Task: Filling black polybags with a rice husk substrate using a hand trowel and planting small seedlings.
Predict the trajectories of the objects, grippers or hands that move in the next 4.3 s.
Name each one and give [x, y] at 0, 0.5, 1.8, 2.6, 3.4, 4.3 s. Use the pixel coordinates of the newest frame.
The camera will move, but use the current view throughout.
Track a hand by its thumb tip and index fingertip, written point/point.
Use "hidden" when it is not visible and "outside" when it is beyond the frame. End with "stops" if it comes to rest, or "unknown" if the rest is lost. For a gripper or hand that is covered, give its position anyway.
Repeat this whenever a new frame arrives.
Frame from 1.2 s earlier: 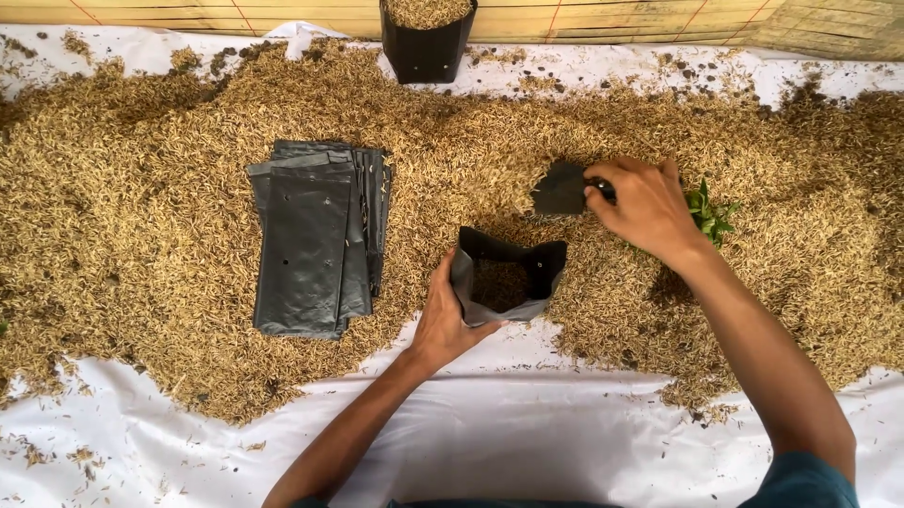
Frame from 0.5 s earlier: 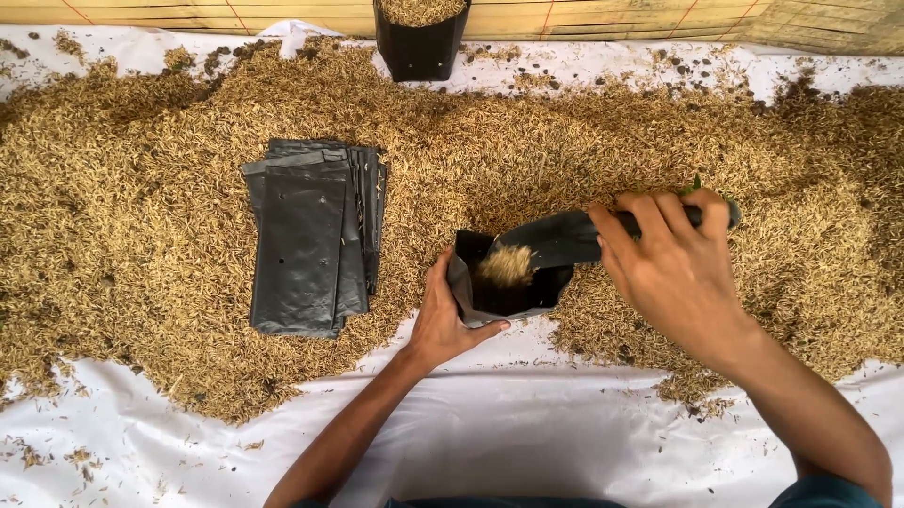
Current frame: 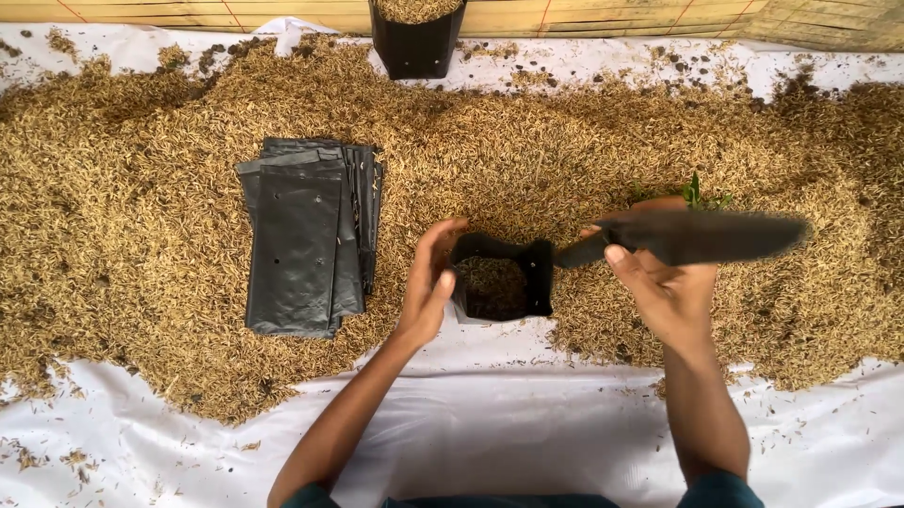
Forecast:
black hand trowel: [685, 237] [630, 304] [560, 297] [555, 313] [550, 313] [535, 328]
open black polybag: [500, 278] [503, 281] [500, 294] stops
left hand: [456, 270]/[458, 216] [479, 254]/[486, 240] [476, 254]/[484, 245] [479, 254]/[484, 244] [495, 257]/[513, 248] [452, 264]/[472, 243]
right hand: [601, 246]/[610, 227] [593, 301]/[585, 296] [535, 285]/[536, 293] [533, 315]/[539, 318] [532, 312]/[535, 306] [512, 315]/[507, 314]

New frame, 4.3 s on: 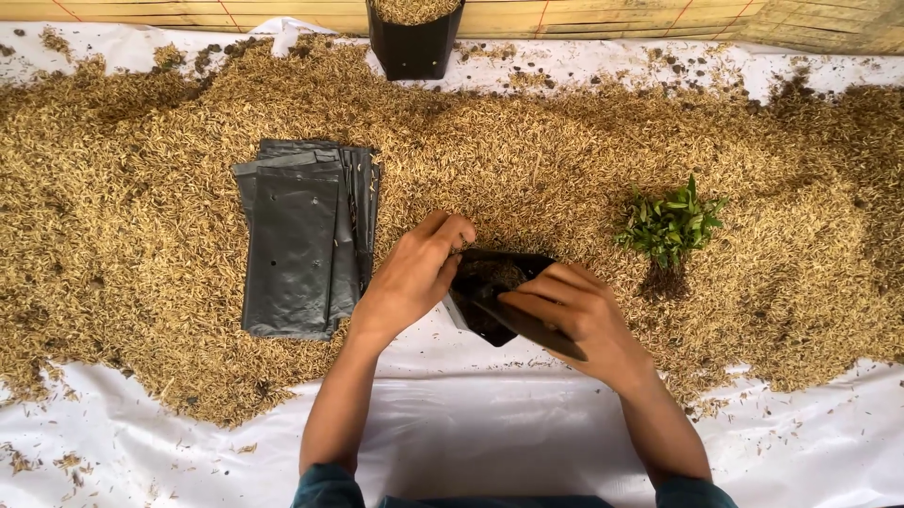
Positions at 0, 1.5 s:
black hand trowel: [534, 326] [552, 304]
left hand: [450, 262]/[470, 241] [447, 280]/[471, 270]
right hand: [511, 313]/[506, 311] [541, 295]/[533, 291]

